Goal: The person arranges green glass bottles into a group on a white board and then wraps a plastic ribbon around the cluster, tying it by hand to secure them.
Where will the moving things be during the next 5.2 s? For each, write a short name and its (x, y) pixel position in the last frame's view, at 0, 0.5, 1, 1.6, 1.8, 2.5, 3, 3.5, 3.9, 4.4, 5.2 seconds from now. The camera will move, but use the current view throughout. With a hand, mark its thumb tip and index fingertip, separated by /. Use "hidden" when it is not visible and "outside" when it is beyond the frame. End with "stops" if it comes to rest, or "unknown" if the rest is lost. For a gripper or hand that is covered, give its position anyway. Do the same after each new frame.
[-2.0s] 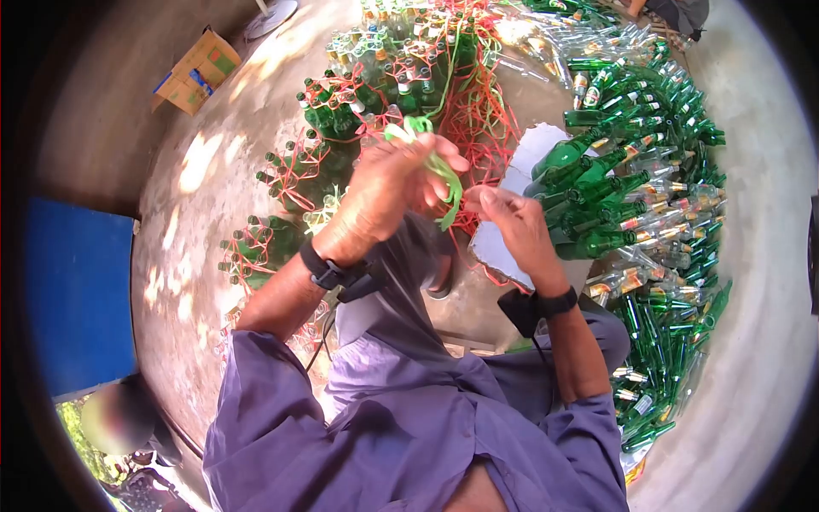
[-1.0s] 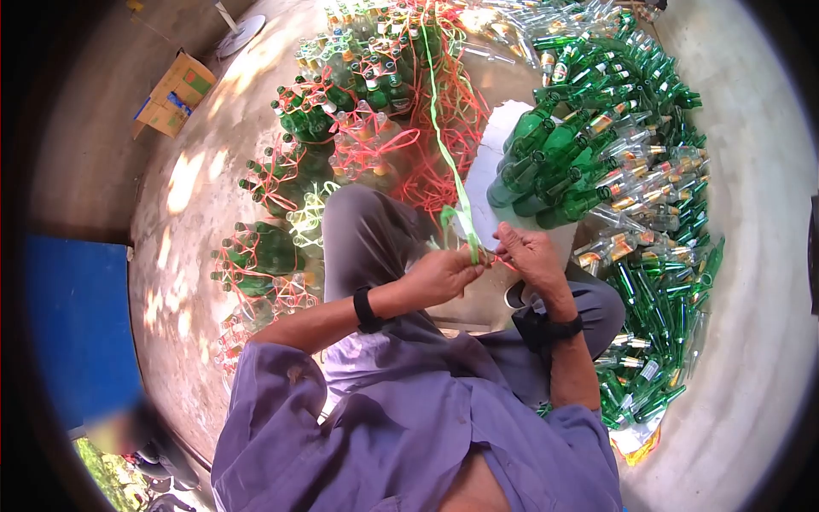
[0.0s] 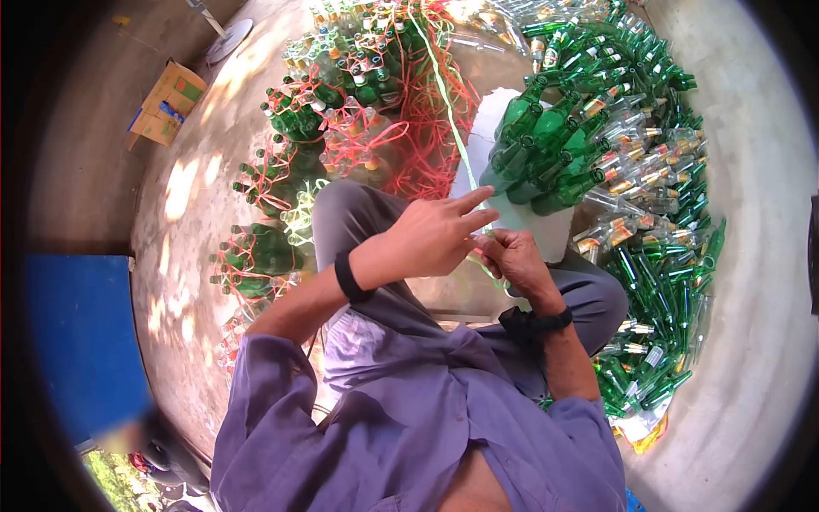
light green plastic ribbon: (470, 177) (505, 187) (564, 76) (487, 131) (485, 139) (483, 169) (480, 164) (546, 227) (519, 222) (505, 213) (491, 207)
left hand: (476, 239)/(483, 219) (443, 161)/(448, 167) (458, 30)/(468, 47) (479, 142)/(473, 159) (477, 159)/(469, 173) (473, 200)/(472, 201) (470, 193)/(461, 192) (475, 198)/(471, 203) (483, 210)/(480, 218) (497, 222)/(480, 194) (492, 210)/(490, 213)
right hand: (480, 238)/(483, 257) (557, 244)/(548, 254) (653, 166)/(641, 174) (591, 172)/(588, 179) (583, 186)/(582, 193) (554, 225)/(552, 235) (538, 244)/(539, 249) (522, 247)/(519, 253) (512, 222)/(504, 226) (510, 210)/(501, 213) (496, 212)/(488, 207)

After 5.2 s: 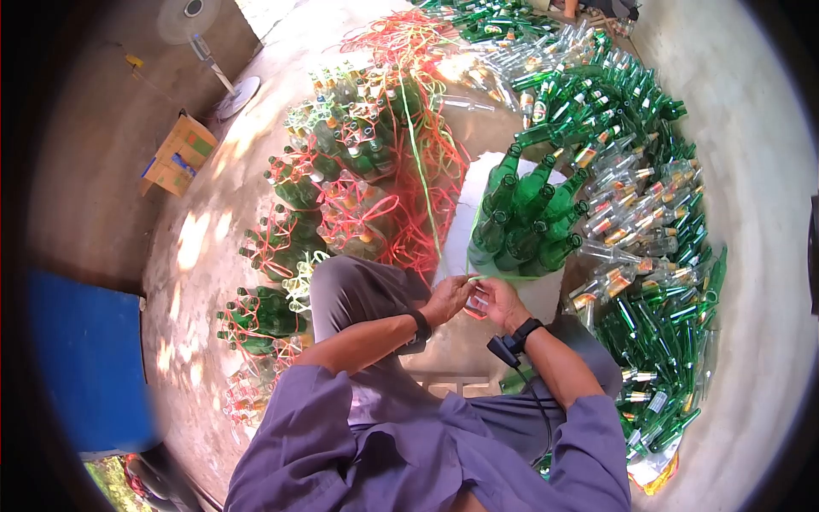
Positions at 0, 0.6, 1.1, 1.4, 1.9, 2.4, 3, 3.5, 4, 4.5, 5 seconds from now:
light green plastic ribbon: (476, 278) (471, 275) (473, 272) (470, 269) (473, 272) (467, 263) (457, 255) (469, 263) (474, 264) (469, 260) (463, 264)
left hand: (475, 282)/(475, 283) (471, 277)/(472, 285) (459, 262)/(462, 277) (459, 263)/(460, 275) (456, 265)/(458, 277) (448, 254)/(451, 265) (435, 237)/(434, 240) (462, 248)/(454, 248) (468, 260)/(465, 259) (474, 265)/(470, 253) (456, 247)/(464, 253)
right hand: (481, 282)/(474, 277) (466, 281)/(462, 279) (477, 275)/(471, 273) (482, 270)/(481, 274) (493, 265)/(489, 271) (489, 264)/(489, 269) (477, 262)/(475, 264) (475, 263)/(474, 265) (473, 267)/(472, 268) stops

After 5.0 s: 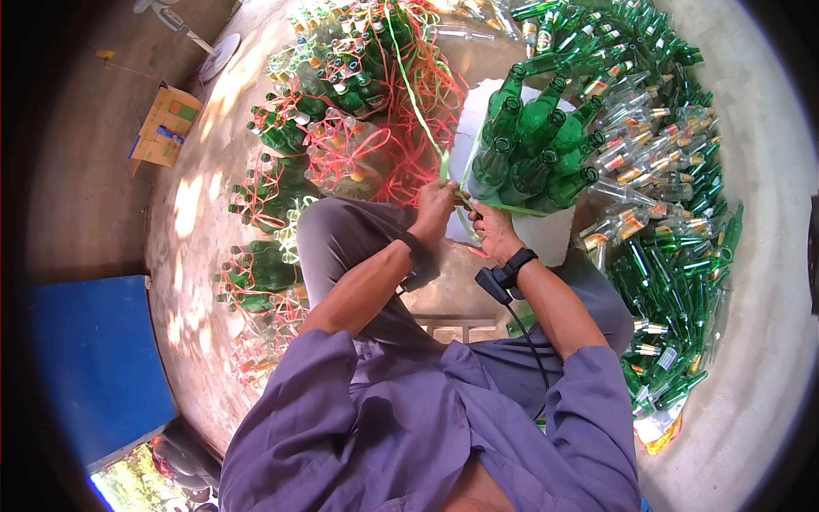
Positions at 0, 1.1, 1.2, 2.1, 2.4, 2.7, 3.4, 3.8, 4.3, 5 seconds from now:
left hand: (454, 181)/(463, 187) (445, 143)/(449, 153) (448, 141)/(452, 149) (438, 155)/(427, 143) (459, 178)/(459, 161) (465, 187)/(464, 181) (469, 184)/(469, 190) (468, 180)/(466, 184) (465, 189)/(463, 192) (469, 196)/(468, 203)
right hand: (473, 201)/(467, 203) (484, 209)/(483, 220) (485, 210)/(483, 223) (484, 211)/(482, 224) (483, 210)/(480, 224) (481, 212)/(479, 224) (477, 195)/(473, 202) (479, 199)/(479, 205) (476, 213)/(474, 218) (442, 233)/(439, 230)

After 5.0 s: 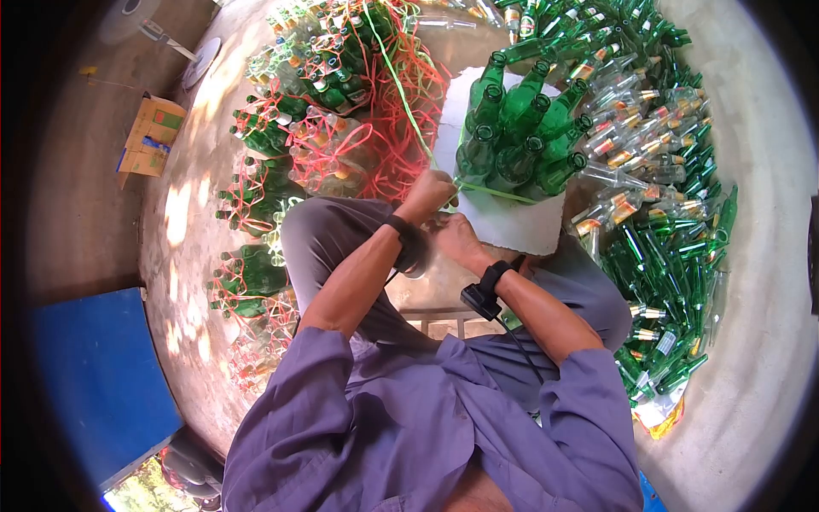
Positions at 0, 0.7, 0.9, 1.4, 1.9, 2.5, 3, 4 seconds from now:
right hand: (429, 227)/(426, 224) (450, 200)/(446, 203) (449, 201)/(449, 210) (448, 205)/(450, 212) (456, 195)/(455, 203) (457, 187)/(455, 197) (471, 192)/(463, 196) (458, 188)/(459, 190)

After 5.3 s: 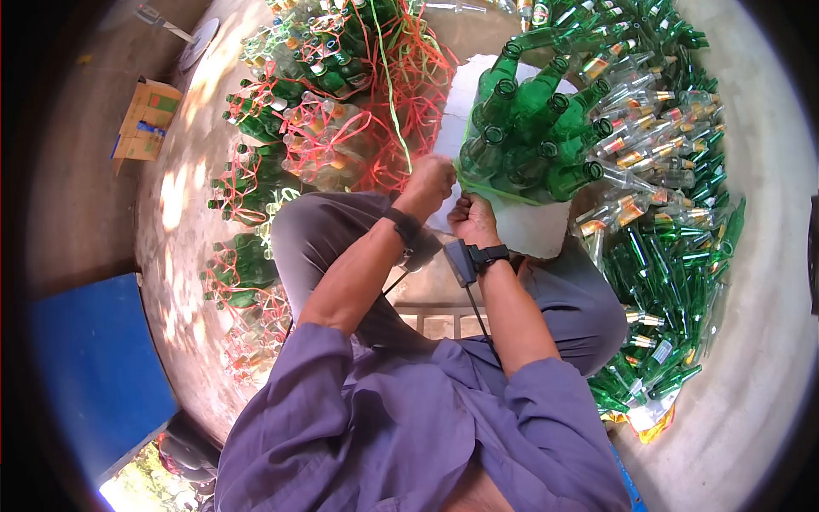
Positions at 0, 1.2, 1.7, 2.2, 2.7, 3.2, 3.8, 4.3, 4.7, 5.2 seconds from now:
light green plastic ribbon: (466, 186) (464, 184) (463, 183) (445, 186) (434, 208) (428, 255) (446, 219) (459, 153) (468, 157) (461, 180)
left hand: (453, 170)/(448, 168) (453, 164)/(451, 158) (454, 164)/(450, 161) (428, 198)/(424, 194) (372, 224)/(374, 211) (393, 332)/(390, 329) (434, 270)/(420, 270) (464, 178)/(470, 191) (466, 177)/(474, 191) (449, 233)/(450, 245)
right hand: (461, 190)/(469, 196) (463, 184)/(462, 185) (463, 186)/(462, 184) (456, 175)/(445, 182) (449, 195)/(447, 190) (445, 193)/(440, 189) (437, 187)/(437, 194) (465, 115)/(466, 111) (490, 134)/(501, 136) (488, 137)/(496, 123)

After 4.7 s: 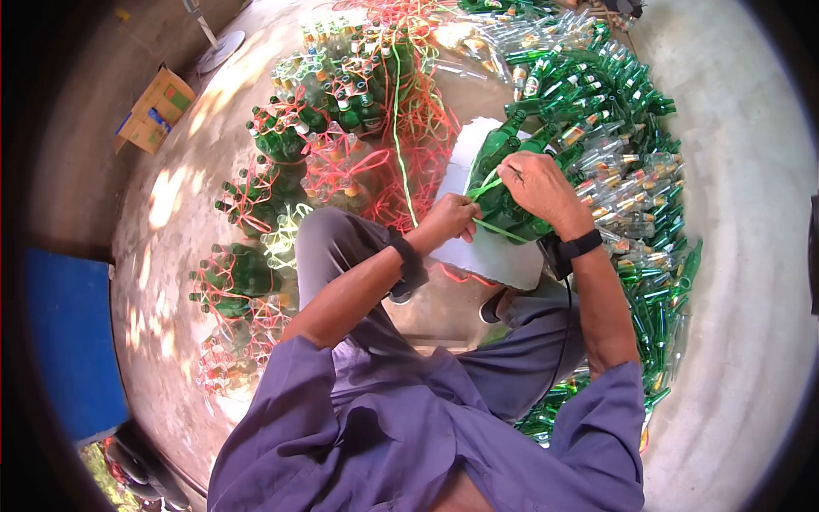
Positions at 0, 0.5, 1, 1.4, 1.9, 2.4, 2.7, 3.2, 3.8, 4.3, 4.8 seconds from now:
light green plastic ribbon: (484, 189) (477, 205) (482, 193) (489, 196) (482, 172) (489, 162) (490, 161) (488, 170) (454, 163) (489, 180) (504, 189)
left hand: (477, 207)/(480, 220) (460, 250)/(458, 261) (464, 174)/(470, 193) (506, 137)/(508, 163) (432, 107)/(429, 124) (474, 85)/(477, 96) (494, 82)/(497, 95) (460, 127)/(459, 158) (515, 211)/(516, 202) (428, 173)/(408, 178) (412, 175)/(402, 182)
right hand: (507, 170)/(513, 174) (504, 173)/(509, 164) (500, 177)/(501, 171) (503, 178)/(501, 165) (503, 180)/(503, 168) (501, 180)/(503, 166) (502, 180)/(504, 166) (502, 182)/(504, 168) (494, 209)/(503, 178) (531, 201)/(520, 200) (553, 197)/(532, 202)

